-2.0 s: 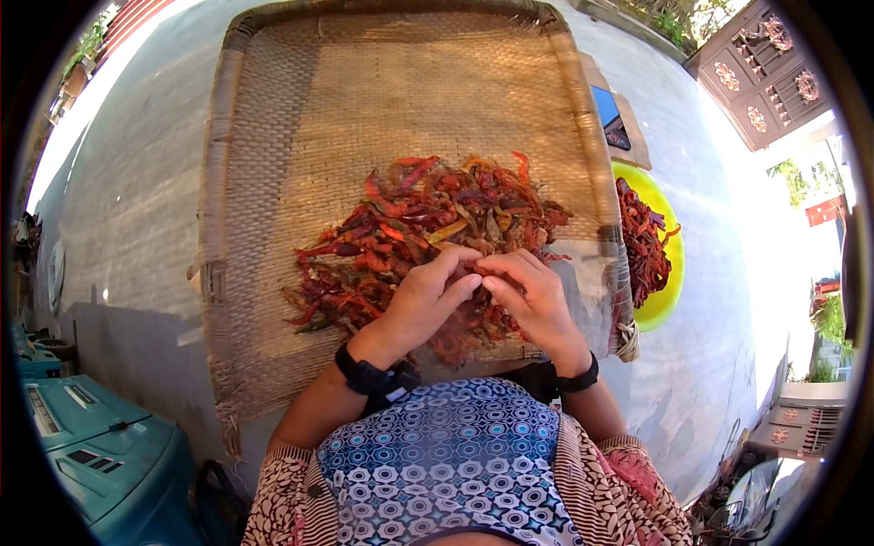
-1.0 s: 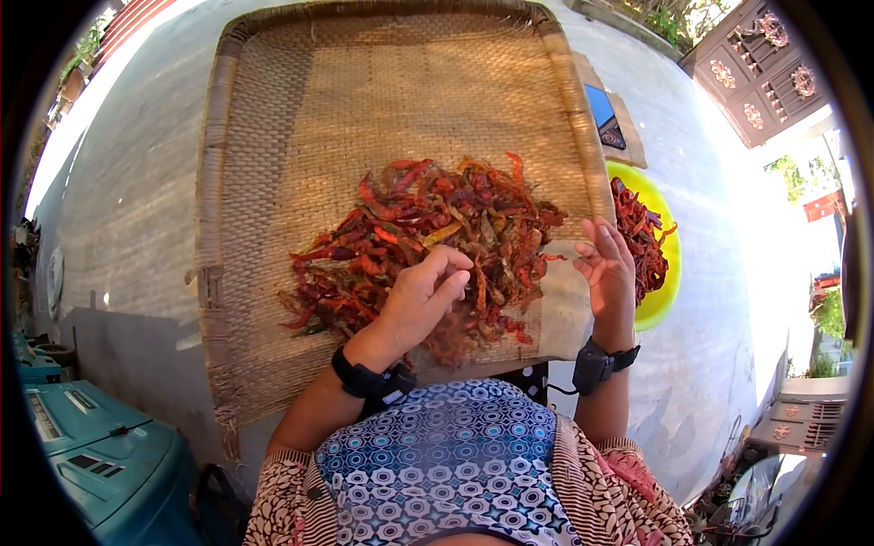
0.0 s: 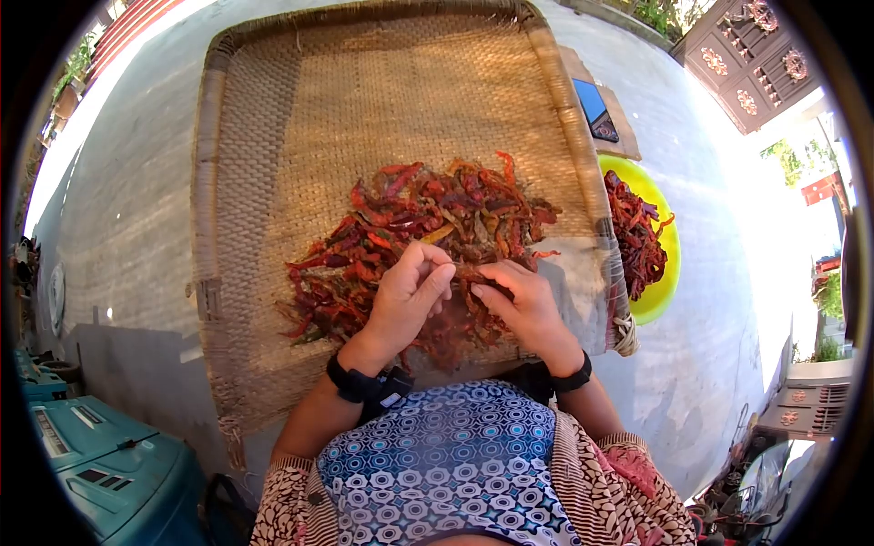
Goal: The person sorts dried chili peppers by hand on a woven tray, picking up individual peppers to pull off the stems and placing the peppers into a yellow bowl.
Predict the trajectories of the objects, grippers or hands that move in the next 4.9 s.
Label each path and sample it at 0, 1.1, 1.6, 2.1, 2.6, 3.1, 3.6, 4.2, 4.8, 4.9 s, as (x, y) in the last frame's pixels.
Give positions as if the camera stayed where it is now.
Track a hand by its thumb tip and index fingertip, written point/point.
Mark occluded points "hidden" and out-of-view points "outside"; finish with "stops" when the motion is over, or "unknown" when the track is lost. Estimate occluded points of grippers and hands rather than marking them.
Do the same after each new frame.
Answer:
slender red dried chili: hidden (512, 250) (482, 288) (492, 284) hidden hidden hidden hidden hidden hidden
long red dried chili: hidden hidden hidden hidden hidden hidden hidden (479, 268) (546, 231) (595, 210)
left hand: (448, 265)/(449, 262) (456, 274)/(459, 262) (469, 290)/(470, 258) (473, 300)/(480, 292) (467, 287)/(471, 273) (469, 293)/(474, 280) (465, 294)/(472, 280) (466, 281)/(470, 259) (453, 271)/(452, 242) (423, 252)/(421, 228)
right hand: (479, 290)/(478, 270) (529, 242)/(525, 236) (508, 278)/(501, 265) (518, 277)/(511, 266) (608, 230)/(619, 214) (514, 259)/(519, 238) (510, 257)/(510, 238) (497, 273)/(495, 260) (575, 235)/(567, 225) (623, 224)/(616, 211)

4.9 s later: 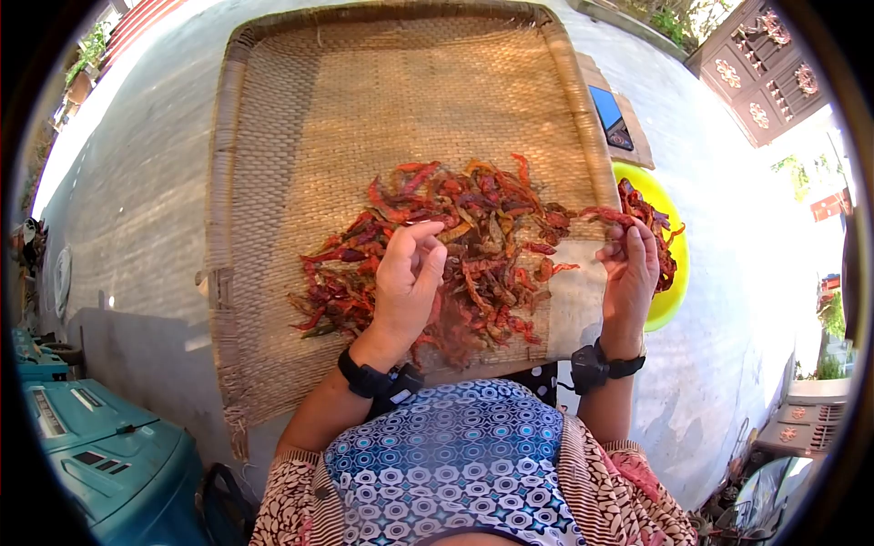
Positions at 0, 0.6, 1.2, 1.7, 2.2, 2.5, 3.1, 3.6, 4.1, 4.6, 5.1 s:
brownish dried chili: hidden hidden hidden hidden (473, 269) (501, 247) hidden hidden hidden hidden hidden
long yellow dried chili: (455, 232) (455, 232) (455, 232) (455, 232) hidden hidden hidden (484, 247) (507, 265) (606, 231) (617, 221)
left hand: (440, 250)/(438, 226) (446, 262)/(446, 247) (441, 255)/(440, 241) (454, 265)/(451, 251) (462, 264)/(468, 264) (457, 258)/(458, 249) (462, 273)/(457, 254) (470, 274)/(469, 265) (485, 295)/(486, 286) (480, 325)/(488, 297) (476, 324)/(483, 306)
right hand: (635, 231)/(629, 217) (507, 282)/(510, 274) (554, 244)/(561, 242) (557, 256)/(561, 247) (484, 278)/(482, 266) (516, 264)/(511, 260) (559, 249)/(551, 240) (504, 266)/(495, 259) (514, 267)/(501, 269) (614, 237)/(607, 237) (620, 227)/(613, 227)

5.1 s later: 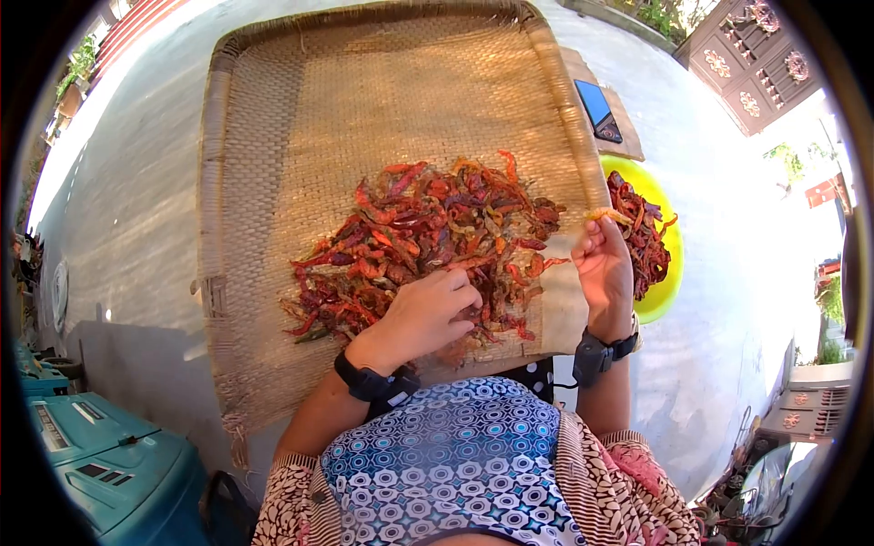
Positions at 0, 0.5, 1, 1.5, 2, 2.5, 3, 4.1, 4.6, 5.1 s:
long yellow dried chili: (608, 214) (640, 223) (636, 250) (636, 250) (636, 250) (636, 250) (636, 250) hidden hidden hidden
left hand: (467, 323)/(474, 305) (470, 324)/(475, 309) (462, 275)/(457, 273) (437, 251)/(433, 253) (447, 261)/(444, 258) (449, 259)/(448, 250) (421, 258)/(421, 243) (414, 242)/(413, 238) (450, 264)/(446, 255) (435, 270)/(428, 251)
right hand: (609, 220)/(602, 220) (642, 228)/(633, 217) (487, 286)/(481, 263) (473, 294)/(472, 281) (625, 223)/(596, 210) (494, 275)/(487, 284) (588, 240)/(569, 236) (647, 225)/(634, 217) (474, 279)/(470, 290) (625, 235)/(602, 229)

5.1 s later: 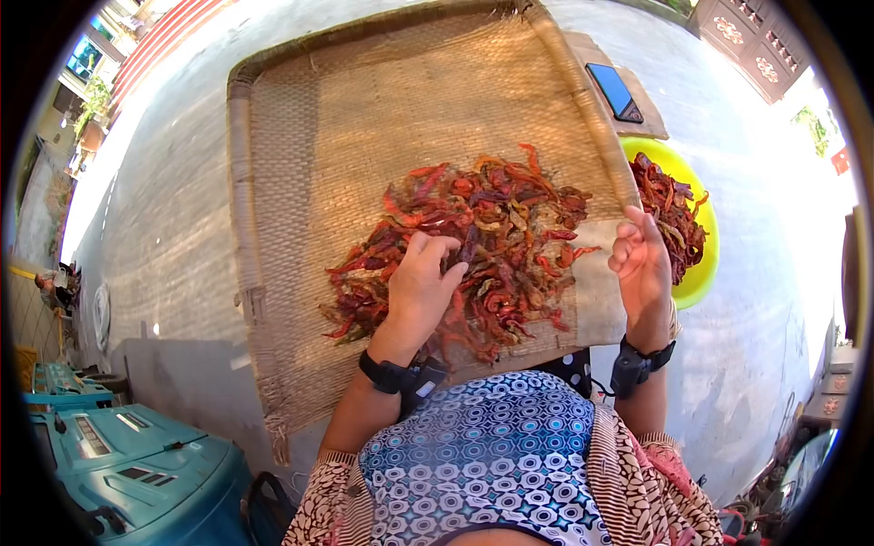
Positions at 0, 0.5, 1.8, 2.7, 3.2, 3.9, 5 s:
left hand: (463, 267)/(454, 249) (464, 272)/(453, 255) (485, 269)/(486, 259) (492, 283)/(497, 269) (437, 255)/(435, 240) (472, 260)/(461, 259) (449, 243)/(455, 247)
right hand: (649, 217)/(625, 212) (509, 289)/(519, 271) (518, 249)/(510, 255) (511, 271)/(512, 291) (674, 216)/(647, 201) (483, 283)/(488, 263) (496, 276)/(490, 261)

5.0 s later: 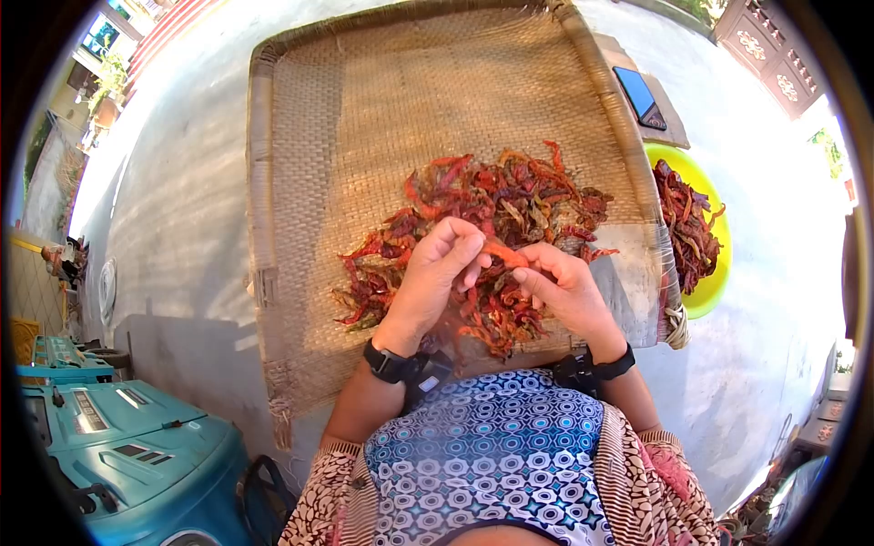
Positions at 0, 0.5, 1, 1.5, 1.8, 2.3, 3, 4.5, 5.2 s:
bright orange-red dried chili: (504, 254) (661, 190) hidden hidden hidden hidden hidden hidden hidden
broad red dried chili: hidden hidden hidden (496, 245) (541, 225) hidden hidden hidden hidden
left hand: (473, 234)/(479, 239) (419, 216)/(416, 207) (423, 229)/(421, 218) (480, 241)/(483, 226) (447, 223)/(442, 209) (402, 234)/(397, 227) (481, 251)/(481, 256) (488, 256)/(488, 248) (503, 263)/(506, 242)
right hand: (517, 271)/(512, 255) (666, 213)/(641, 195) (600, 232)/(581, 227) (524, 259)/(511, 257) (578, 238)/(565, 239) (599, 233)/(580, 227) (503, 260)/(499, 252) (519, 265)/(521, 250) (519, 270)/(518, 272)

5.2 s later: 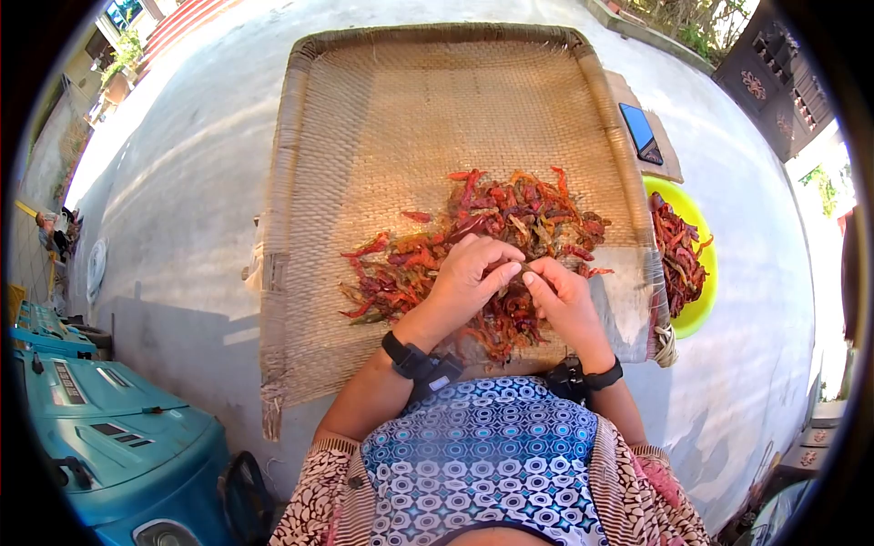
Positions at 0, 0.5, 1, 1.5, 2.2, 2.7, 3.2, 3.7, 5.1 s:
yellow-brown dried chili: (524, 269) (524, 265) (524, 277) (510, 282) (523, 284) (523, 262) hidden hidden hidden
left hand: (513, 268)/(517, 250) (515, 252)/(505, 264) (512, 265)/(506, 276) (504, 261)/(500, 272) (519, 262)/(517, 265) (510, 270)/(511, 260) (472, 235)/(472, 221) (477, 204)/(465, 170) (485, 273)/(475, 264)
right hand: (526, 276)/(525, 278) (533, 272)/(523, 271) (536, 279)/(525, 280) (532, 279)/(522, 279) (563, 258)/(546, 257) (584, 226)/(565, 228) (666, 213)/(652, 201) (545, 205)/(553, 178) (529, 274)/(519, 272)

